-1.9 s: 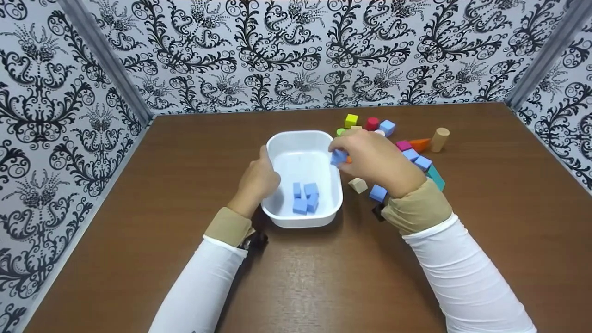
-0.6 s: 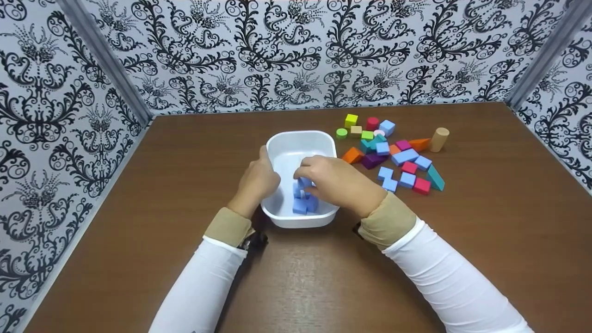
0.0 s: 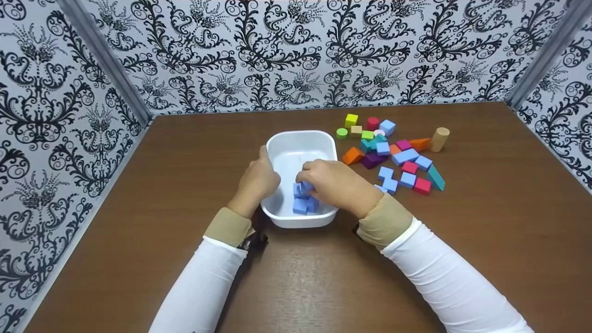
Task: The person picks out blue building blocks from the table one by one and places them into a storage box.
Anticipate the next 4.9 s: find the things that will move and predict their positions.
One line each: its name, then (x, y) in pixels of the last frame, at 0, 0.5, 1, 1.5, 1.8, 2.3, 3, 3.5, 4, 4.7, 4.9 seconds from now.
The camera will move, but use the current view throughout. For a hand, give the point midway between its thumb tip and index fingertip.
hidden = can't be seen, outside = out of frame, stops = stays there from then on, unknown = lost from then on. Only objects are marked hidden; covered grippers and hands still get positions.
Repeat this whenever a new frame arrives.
right hand: (303, 191) (305, 190) (305, 190) (305, 190) (307, 185) (320, 170) (363, 160) (380, 171) (382, 178) stops

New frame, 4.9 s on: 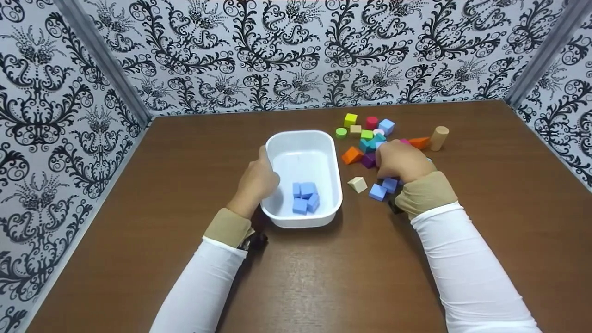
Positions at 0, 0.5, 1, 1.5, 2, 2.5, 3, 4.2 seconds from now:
light blue cube block: hidden hidden (381, 153) (372, 152) (346, 159) (328, 163) (310, 177) (308, 191)
right hand: (385, 177) (386, 170) (383, 161) (371, 159) (342, 163) (323, 168) (305, 184) (302, 198)

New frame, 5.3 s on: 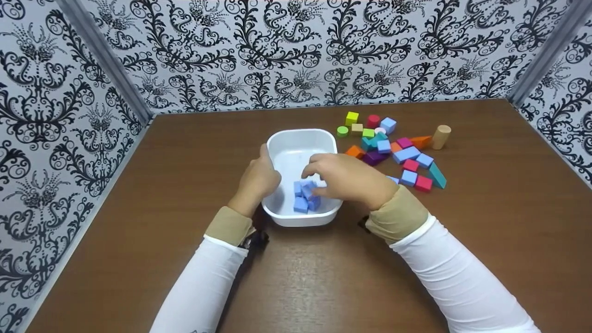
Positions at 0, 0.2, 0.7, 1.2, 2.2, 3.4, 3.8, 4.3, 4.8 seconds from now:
light blue cube block: (380, 191) (380, 191) (380, 191) (380, 191) (382, 194) (377, 185) (369, 175) (359, 161) (344, 159)
right hand: (309, 190) (315, 182) (336, 166) (372, 183) (379, 193) (376, 179) (377, 174) (361, 166) (341, 163)

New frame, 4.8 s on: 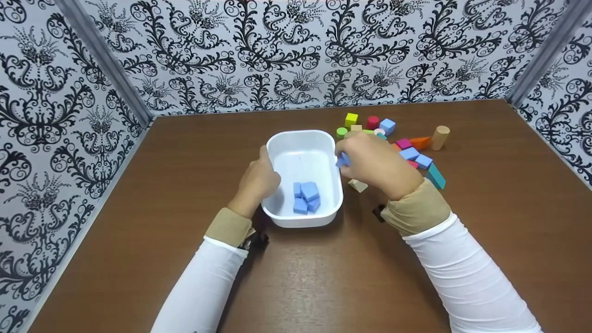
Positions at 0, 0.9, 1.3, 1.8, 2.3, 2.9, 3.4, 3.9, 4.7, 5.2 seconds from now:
light blue cube block: (343, 160) (316, 174) (301, 191) (294, 204) (300, 202) (301, 201) (302, 200) (307, 190) stops
right hand: (341, 164) (312, 180) (296, 198) (289, 210) (297, 208) (298, 208) (298, 208) (304, 201) (329, 171) (364, 150)

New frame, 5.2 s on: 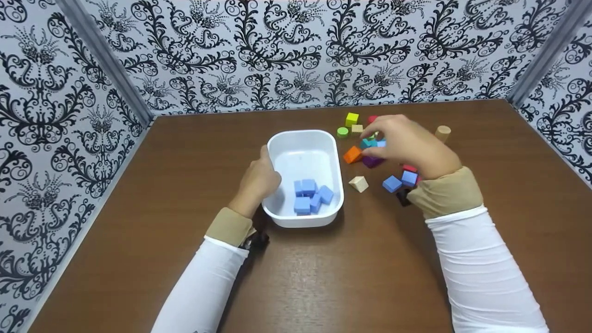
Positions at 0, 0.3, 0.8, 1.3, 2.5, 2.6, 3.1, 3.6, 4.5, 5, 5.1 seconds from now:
long light blue rectangular block: (405, 155) (405, 155) (405, 155) (400, 155) (400, 144) (398, 143) (378, 146) (360, 147) (324, 170) (317, 182) (315, 185)
right hand: (364, 149) (386, 142) (408, 157) (408, 160) (406, 154) (401, 153) (379, 152) (360, 153) (324, 174) (315, 190) (313, 192)

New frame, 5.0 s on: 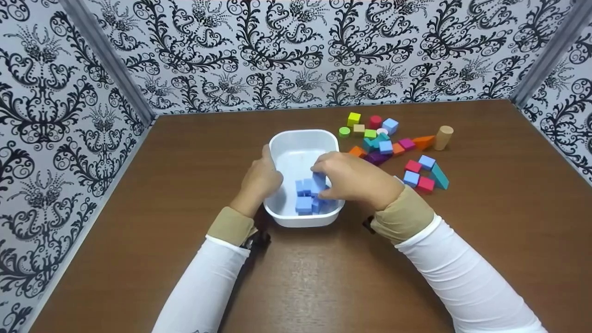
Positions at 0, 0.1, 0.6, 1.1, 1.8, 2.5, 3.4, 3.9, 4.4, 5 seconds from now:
light blue cube block: (426, 162) (426, 162) (426, 162) (426, 162) (426, 162) (426, 162) (426, 162) (423, 161) (422, 161) (421, 151)
right hand: (316, 189) (315, 191) (316, 192) (318, 189) (315, 187) (343, 159) (410, 150) (425, 164) (425, 164) (425, 152)

